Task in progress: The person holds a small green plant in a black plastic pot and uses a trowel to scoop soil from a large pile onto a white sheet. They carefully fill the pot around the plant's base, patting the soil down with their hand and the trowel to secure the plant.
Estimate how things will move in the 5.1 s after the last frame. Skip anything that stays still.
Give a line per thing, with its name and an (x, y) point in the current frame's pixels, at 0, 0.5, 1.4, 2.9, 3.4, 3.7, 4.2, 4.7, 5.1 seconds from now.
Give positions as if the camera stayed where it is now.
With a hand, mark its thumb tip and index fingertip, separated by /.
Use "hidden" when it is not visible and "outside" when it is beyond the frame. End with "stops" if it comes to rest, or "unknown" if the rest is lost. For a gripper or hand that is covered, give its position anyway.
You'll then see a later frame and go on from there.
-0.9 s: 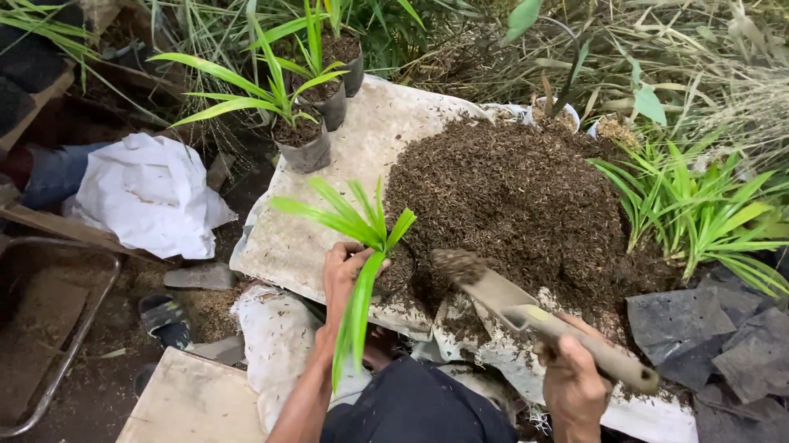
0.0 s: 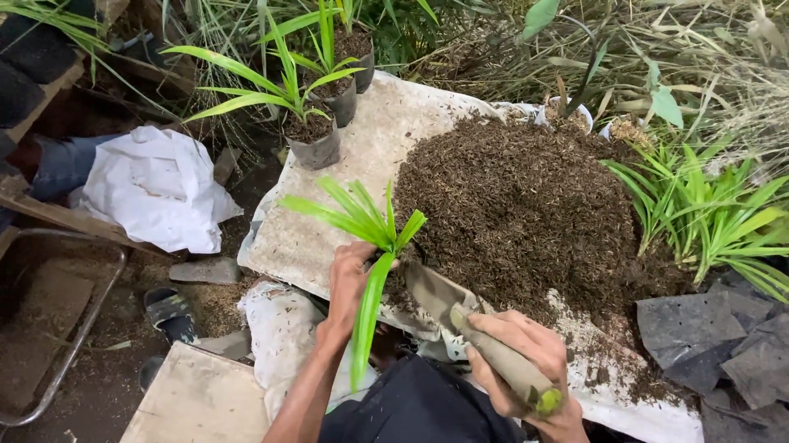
metal garden trowel: (466, 320) (474, 291) (502, 299) (582, 313) (509, 311) (481, 302) (472, 291) (564, 286) (556, 281)
left hand: (391, 260)/(388, 271) (400, 262)/(403, 253) (383, 258)/(368, 281) (385, 266)/(379, 251) (369, 266)/(376, 268) (370, 282)/(376, 257) (387, 265)/(385, 269) (402, 286)/(383, 257) (404, 267)/(395, 247)
right hand: (471, 345)/(465, 334) (487, 311)/(482, 290) (524, 324)/(528, 300) (601, 339)/(584, 316) (546, 318)/(536, 303) (491, 306)/(486, 294) (484, 324)/(482, 300) (567, 325)/(587, 306) (560, 328)/(556, 307)

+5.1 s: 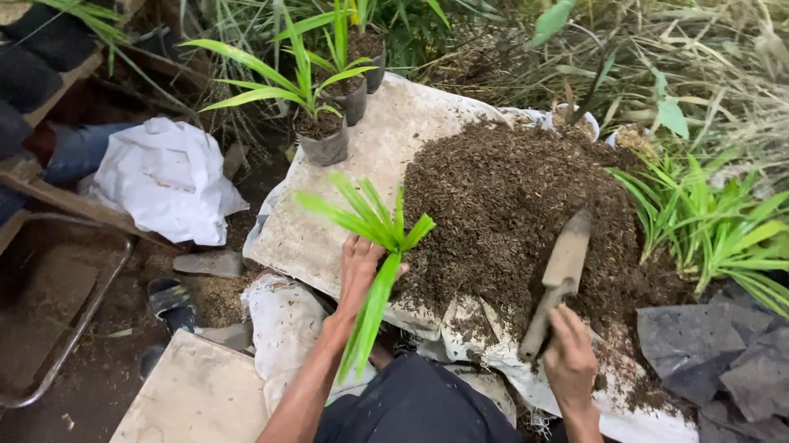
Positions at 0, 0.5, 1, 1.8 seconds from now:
metal garden trowel: (557, 287) (566, 272) (472, 237) (465, 252)
left hand: (408, 264)/(399, 244) (384, 270)/(388, 253) (381, 259)/(382, 250) (381, 274)/(384, 263)
right hand: (559, 333)/(556, 312) (534, 290)/(535, 300) (417, 246)/(420, 242) (416, 264)/(417, 260)

